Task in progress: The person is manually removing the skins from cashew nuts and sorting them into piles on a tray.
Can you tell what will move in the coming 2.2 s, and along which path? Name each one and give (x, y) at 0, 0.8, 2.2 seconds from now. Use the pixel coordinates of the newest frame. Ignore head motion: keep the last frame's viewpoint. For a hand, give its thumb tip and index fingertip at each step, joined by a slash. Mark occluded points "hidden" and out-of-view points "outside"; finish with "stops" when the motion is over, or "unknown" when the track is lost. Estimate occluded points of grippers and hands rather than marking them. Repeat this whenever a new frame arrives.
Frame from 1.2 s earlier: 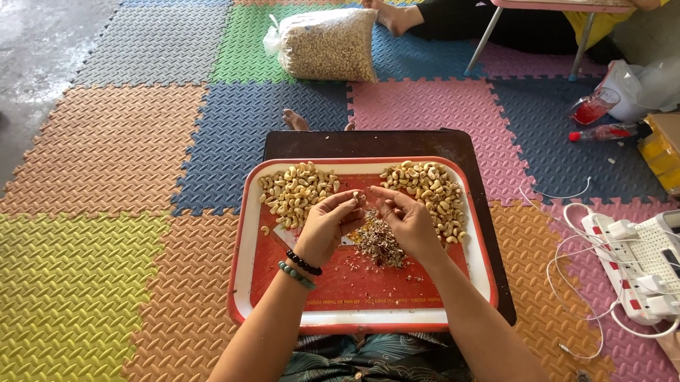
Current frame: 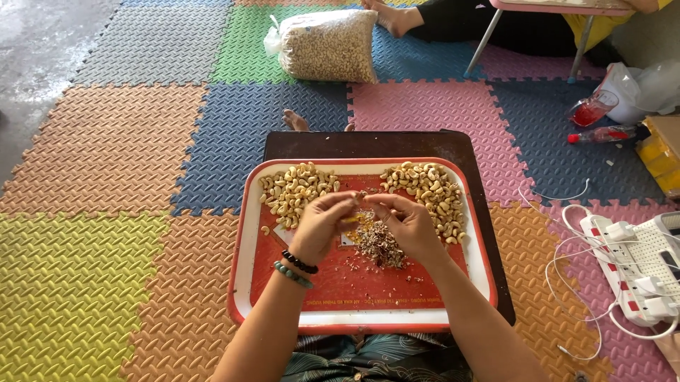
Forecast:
left hand: (351, 201)/(354, 195) (357, 195)/(365, 185) (365, 208)/(364, 201)
right hand: (374, 206)/(366, 198) (390, 195)/(385, 184) (372, 208)/(371, 187)

